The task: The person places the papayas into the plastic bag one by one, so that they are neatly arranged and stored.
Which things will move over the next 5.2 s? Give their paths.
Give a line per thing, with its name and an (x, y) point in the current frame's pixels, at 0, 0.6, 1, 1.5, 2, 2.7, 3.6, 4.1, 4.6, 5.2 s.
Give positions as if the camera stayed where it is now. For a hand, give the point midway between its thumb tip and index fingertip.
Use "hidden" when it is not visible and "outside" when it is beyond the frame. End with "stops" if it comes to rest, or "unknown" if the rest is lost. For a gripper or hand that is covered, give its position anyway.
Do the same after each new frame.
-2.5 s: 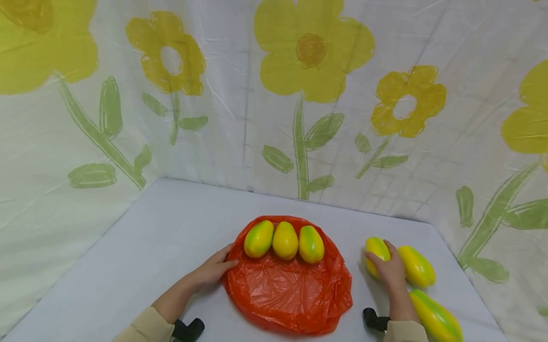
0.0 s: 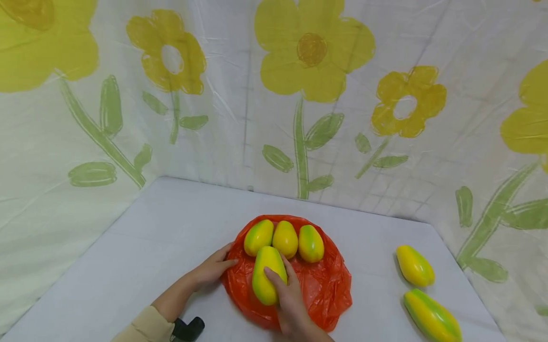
yellow-green papaya: (269, 276) (251, 285) stops
right hand: (270, 259) (254, 269) (252, 270) (250, 273) (254, 271) (278, 268) (336, 276) (392, 280) (433, 286) (436, 299)

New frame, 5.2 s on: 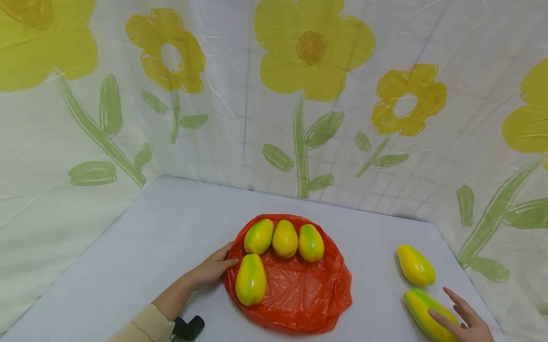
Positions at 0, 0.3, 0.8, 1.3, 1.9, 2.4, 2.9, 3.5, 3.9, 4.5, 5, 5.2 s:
yellow-green papaya: (432, 315) (430, 315) (431, 316) (431, 316) (447, 304) (439, 293) (395, 278) (337, 267) (311, 267) (292, 274) (284, 282) (282, 284)
right hand: (436, 299) (425, 301) (423, 302) (422, 302) (445, 288) (438, 275) (401, 262) (343, 251) (317, 253) (293, 260) (283, 270) (280, 272)

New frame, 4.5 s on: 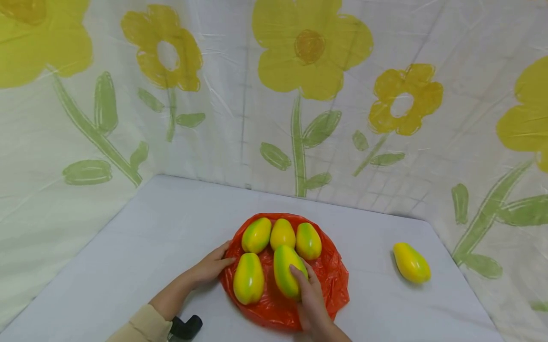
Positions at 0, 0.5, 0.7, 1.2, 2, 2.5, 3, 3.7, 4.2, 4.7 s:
yellow-green papaya: (290, 273) (282, 281) stops
right hand: (291, 259) (281, 269) (278, 271) (277, 273) (299, 260) (328, 249) (378, 232) (408, 227) unknown

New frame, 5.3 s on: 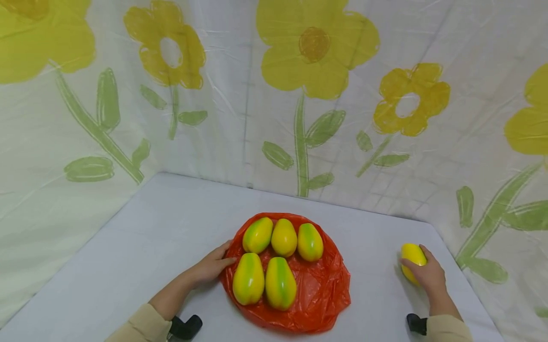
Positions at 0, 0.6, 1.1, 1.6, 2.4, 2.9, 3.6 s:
yellow papaya: (414, 263) (415, 264) (412, 260) (393, 262) (357, 265) (332, 273) (315, 283)

